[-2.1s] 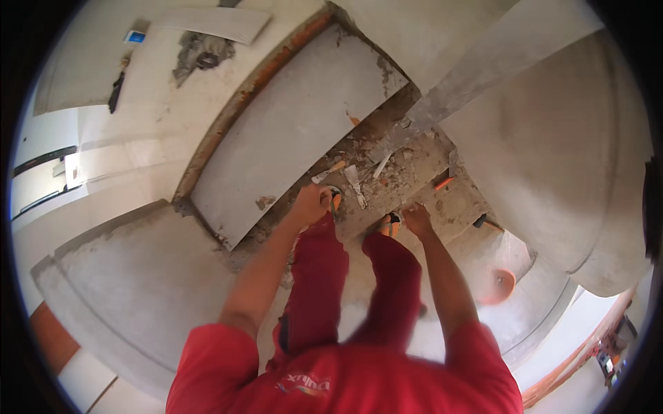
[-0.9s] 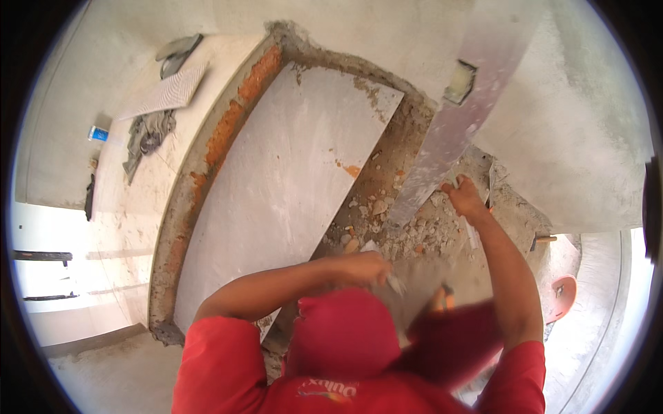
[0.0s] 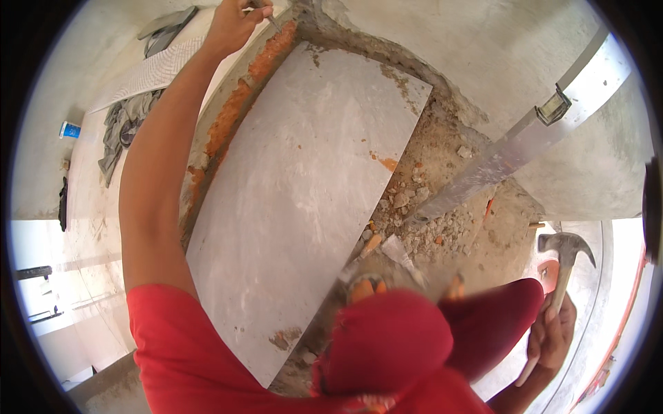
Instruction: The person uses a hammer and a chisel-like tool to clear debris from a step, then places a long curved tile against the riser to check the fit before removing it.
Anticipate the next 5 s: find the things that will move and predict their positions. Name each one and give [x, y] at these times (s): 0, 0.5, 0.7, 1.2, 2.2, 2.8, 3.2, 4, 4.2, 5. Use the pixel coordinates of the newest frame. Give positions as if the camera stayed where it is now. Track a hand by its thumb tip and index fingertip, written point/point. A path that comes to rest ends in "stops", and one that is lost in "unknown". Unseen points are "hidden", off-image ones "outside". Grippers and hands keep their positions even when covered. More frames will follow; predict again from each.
claw hammer with wooden handle: [557, 295] [408, 93] [386, 62] [380, 40] [363, 20] [371, 29] [347, 25] [359, 24] [367, 21] [395, 39]
steel chisel: [264, 10] [295, 4] [298, 7] [297, 7] [296, 8] [298, 8] [300, 7] [300, 11] [299, 11] [292, 4]
left hand: [268, 8]/[269, 9] [296, 15]/[294, 12] [300, 16]/[302, 9] [296, 6]/outside [300, 15]/[307, 4] [308, 12]/[309, 5] [303, 13]/[306, 7] [304, 13]/[308, 4] [305, 14]/[310, 5] [292, 9]/[292, 7]
right hand: [556, 302]/[542, 295] [403, 114]/[400, 125] [379, 73]/[376, 80] [364, 28]/[365, 32] [358, 9]/[365, 14] [366, 23]/[373, 28] [353, 31]/[356, 35] [349, 17]/[357, 20] [351, 16]/[357, 18] [379, 34]/[385, 49]

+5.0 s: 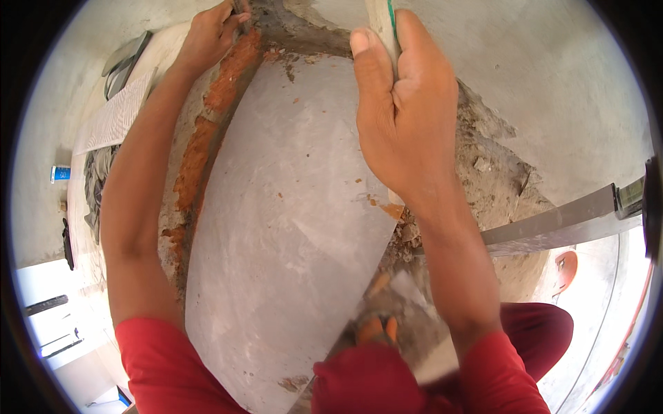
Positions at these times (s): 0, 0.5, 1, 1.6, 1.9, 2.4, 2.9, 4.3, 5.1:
claw hammer with wooden handle: [384, 33] [368, 47] [371, 97] [372, 155] [358, 174] [364, 147] [360, 147] [337, 14] [307, 7]
left hand: [242, 14]/[242, 11] [237, 21]/[239, 17] [233, 14]/[244, 4] [238, 11]/outside [233, 15]/outside [232, 16]/outside [236, 15]/[245, 5] [242, 22]/[251, 14] [253, 24]/[254, 18]
right hand: [352, 36]/[368, 61] [341, 31]/[337, 50] outside outside outside outside outside [303, 0]/[317, 17] [296, 1]/[307, 11]

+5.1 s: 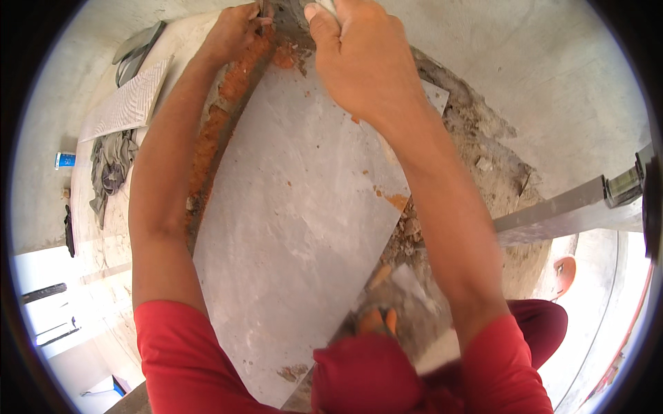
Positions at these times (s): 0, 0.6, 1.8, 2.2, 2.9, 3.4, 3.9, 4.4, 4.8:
claw hammer with wooden handle: [328, 8] [320, 14] [317, 34] [338, 25] [324, 18] [335, 22] [324, 15] [361, 30] [317, 25]
left hand: [269, 20]/[270, 14] [265, 27]/[259, 21] [250, 30]/[258, 19] [246, 31]/[252, 22] [255, 30]/[258, 20] [259, 30]/[260, 23] [257, 24]/[257, 20] [257, 18]/[260, 15] [264, 22]/[266, 13]
right hand: [319, 3]/[328, 12] [315, 10]/[326, 21] [309, 44]/[322, 48] [324, 29]/[332, 37] [303, 24]/[309, 33] [309, 21]/[317, 29] [318, 19]/[332, 35] [344, 38]/[358, 51] [294, 41]/[309, 46]

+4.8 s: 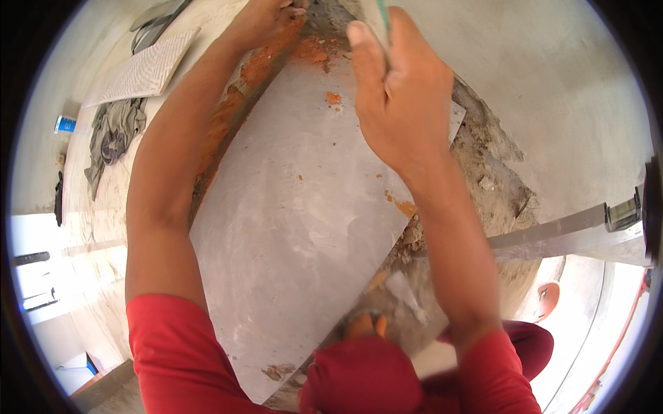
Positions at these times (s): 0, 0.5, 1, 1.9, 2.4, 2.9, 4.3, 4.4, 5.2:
claw hammer with wooden handle: [377, 23] [357, 27] [359, 28] [364, 20] [370, 23] [383, 32] [367, 59] [374, 58] [372, 42]
steel chisel: [298, 5] [301, 10] [303, 15] [302, 13] [305, 16] [297, 22] [304, 23] stops
left hand: [304, 10]/[307, 3] [309, 19]/[306, 16] [312, 22]/[307, 19] [304, 18]/[303, 10] [300, 23]/[294, 19] [298, 23]/[298, 20] [292, 38]/[287, 35] stops
right hand: [353, 32]/[362, 41] [346, 45]/[363, 61] [347, 38]/[357, 51] [359, 21]/[369, 33] [360, 16]/[364, 29] [371, 23]/[371, 44] [353, 70]/[363, 92] [355, 71]/[364, 93] [361, 43]/[367, 67]

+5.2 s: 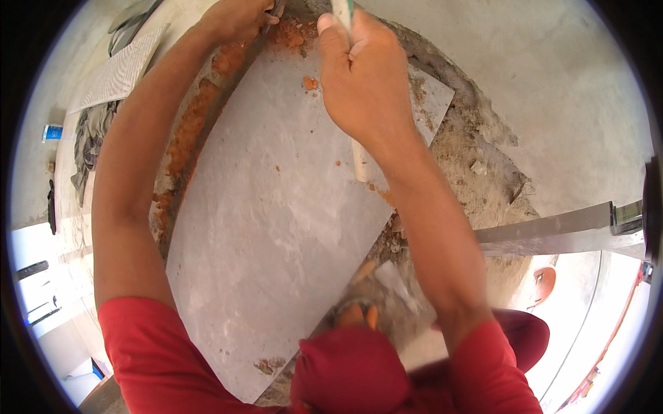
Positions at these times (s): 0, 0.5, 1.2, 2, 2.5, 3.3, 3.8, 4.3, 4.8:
claw hammer with wooden handle: [343, 19] [348, 11] [399, 33] [350, 59] [255, 11] [434, 229] [430, 277] [412, 176] [424, 17]
steel chisel: [278, 8] [277, 8] outside [207, 5] [224, 12] outside [315, 132] outside outside
left hand: [267, 20]/[260, 16] [268, 20]/[272, 11] outside [222, 18]/[225, 14] [216, 23]/[221, 22] [232, 32]/[227, 36] [282, 131]/[302, 117] outside outside
right hand: [329, 21]/[339, 46] [330, 2]/[336, 23] [373, 38]/[378, 75] [324, 96]/[342, 119] [234, 18]/[268, 21] [418, 274]/[421, 252] [417, 308]/[421, 291] [394, 203]/[399, 209] [383, 27]/[383, 57]

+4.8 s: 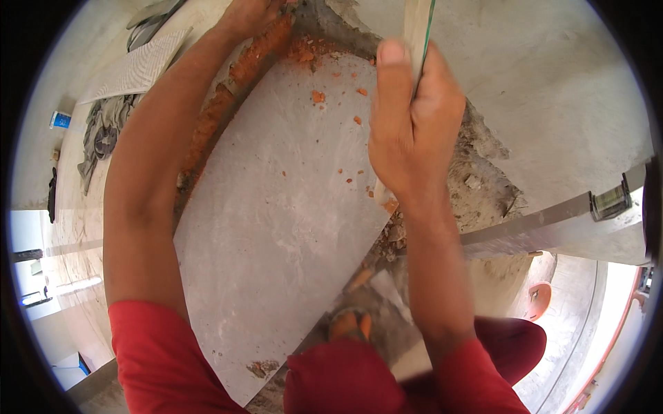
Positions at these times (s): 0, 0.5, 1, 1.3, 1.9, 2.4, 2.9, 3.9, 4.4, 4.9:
claw hammer with wooden handle: [417, 41] [376, 24] [340, 29] [349, 33] [405, 32] [368, 36] [405, 60] [599, 337] [580, 321] [578, 308]
steel chisel: [287, 5] hidden hidden hidden hidden hidden outside [540, 351] [530, 339] [530, 333]
left hand: outside [286, 9]/[276, 9] [297, 8]/[292, 10] [286, 9]/[282, 9] [303, 1]/outside [304, 12]/outside [295, 7]/[295, 6] [331, 85]/[318, 82] [318, 50]/[305, 37] [307, 51]/[294, 39]
right hand: [384, 50]/[383, 75] [341, 13]/[347, 42] [324, 45]/[343, 63] [329, 45]/[343, 59] [368, 21]/[367, 39] [342, 34]/[355, 55] [369, 86]/[377, 104] [589, 339]/[577, 335] [577, 318]/[565, 324] [573, 307]/[562, 315]

